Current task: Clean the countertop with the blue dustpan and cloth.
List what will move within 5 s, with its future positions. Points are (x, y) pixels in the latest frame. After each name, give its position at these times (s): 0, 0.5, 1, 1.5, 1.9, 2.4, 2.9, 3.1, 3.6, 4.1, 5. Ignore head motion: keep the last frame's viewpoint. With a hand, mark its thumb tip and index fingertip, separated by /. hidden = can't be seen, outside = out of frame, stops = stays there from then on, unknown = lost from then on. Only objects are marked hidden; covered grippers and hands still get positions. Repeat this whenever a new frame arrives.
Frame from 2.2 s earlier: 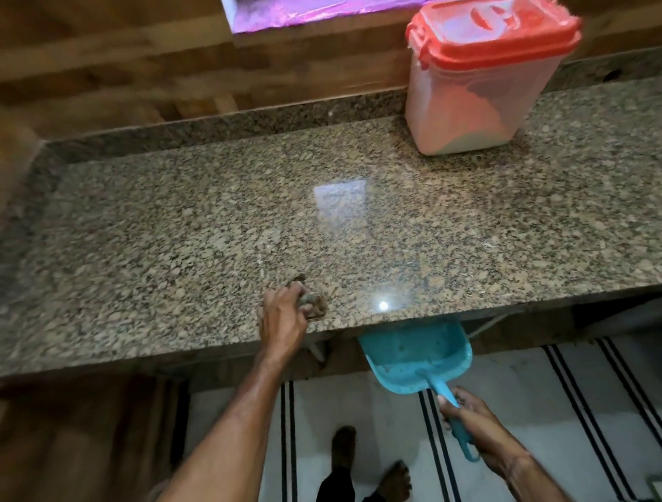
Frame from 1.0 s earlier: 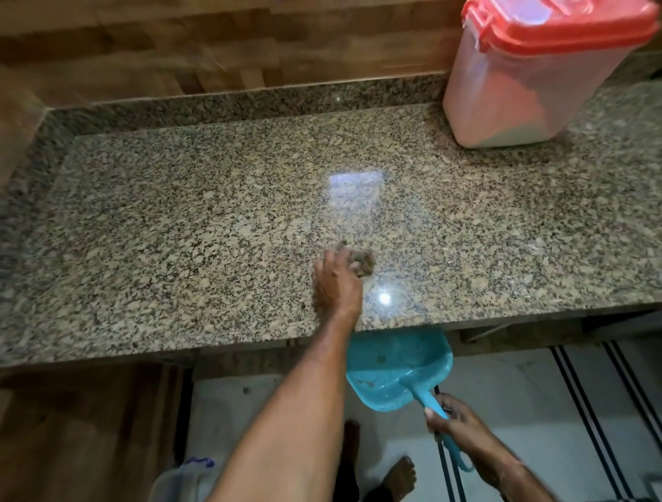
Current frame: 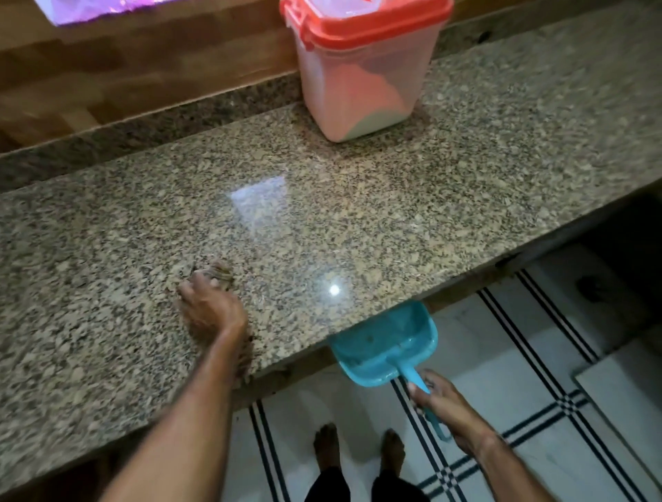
blue plastic dustpan: (385, 349) (430, 330) (466, 318) (479, 309) (466, 309) (465, 312) (477, 317) (480, 317) (477, 329) (473, 316) (460, 327)
small grey cleaning cloth: (216, 276) (336, 261) (433, 255) (349, 246) (409, 204) (410, 173) (495, 182) (510, 171) (543, 202) (494, 222) (426, 240)
left hand: (216, 297)/(204, 282) (327, 272)/(325, 263) (428, 263)/(423, 255) (353, 263)/(338, 251) (399, 201)/(410, 203) (412, 169)/(414, 176) (498, 173)/(500, 187) (514, 167)/(516, 177) (539, 201)/(533, 207) (482, 217)/(478, 223) (415, 236)/(417, 245)
right hand: (408, 388)/(407, 381) (462, 367)/(459, 366) (489, 356)/(492, 358) (514, 347)/(517, 351) (504, 341)/(498, 343) (501, 351)/(498, 353) (508, 365)/(504, 367) (507, 366)/(503, 365) (503, 384)/(500, 388) (492, 367)/(489, 366) (497, 383)/(499, 385)

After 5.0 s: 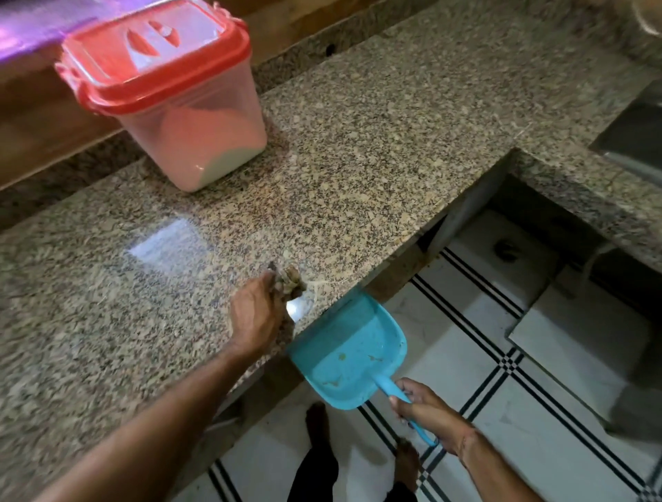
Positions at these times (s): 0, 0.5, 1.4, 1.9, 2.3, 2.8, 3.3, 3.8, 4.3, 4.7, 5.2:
blue plastic dustpan: (351, 353) (367, 372) (349, 345) (342, 339) (345, 341) (341, 355) (353, 352) (348, 351) (342, 359) (336, 378) outside
small grey cleaning cloth: (287, 282) (304, 269) (337, 279) (341, 282) (332, 289) (344, 277) (355, 314) (356, 275) (330, 293) (307, 377) outside
left hand: (275, 280)/(278, 290) (299, 269)/(298, 265) (350, 287)/(335, 291) (342, 278)/(336, 293) (326, 284)/(331, 285) (349, 285)/(334, 297) (356, 318)/(356, 321) (352, 278)/(344, 290) (330, 288)/(324, 306) (306, 376)/(303, 387) outside
right hand: (391, 402)/(392, 404) (429, 415)/(431, 414) (394, 383)/(391, 384) (387, 374)/(386, 377) (393, 380)/(393, 382) (400, 393)/(392, 388) (397, 388)/(395, 387) (404, 391)/(401, 391) (398, 401)/(399, 403) (377, 434)/(376, 434) outside

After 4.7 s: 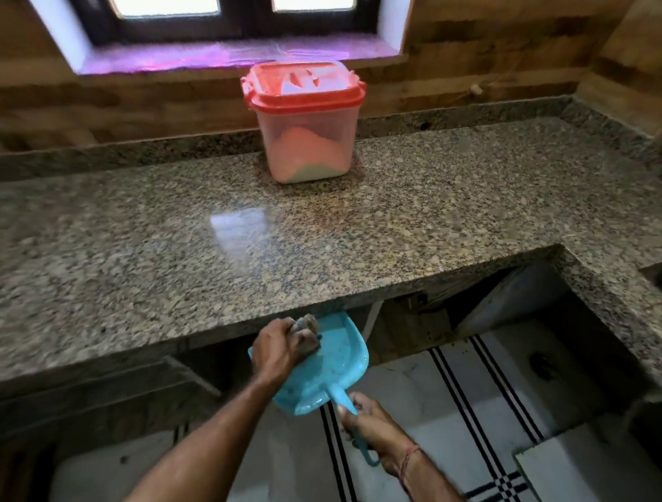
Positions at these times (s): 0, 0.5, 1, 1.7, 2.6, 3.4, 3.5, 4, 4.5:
blue plastic dustpan: (324, 367) outside outside outside outside stops
small grey cleaning cloth: (304, 333) outside outside outside outside outside outside outside outside
left hand: (303, 332)/(297, 340) outside outside outside outside outside outside outside outside
right hand: (339, 407)/(337, 410) outside outside outside outside outside outside outside outside/(1, 316)

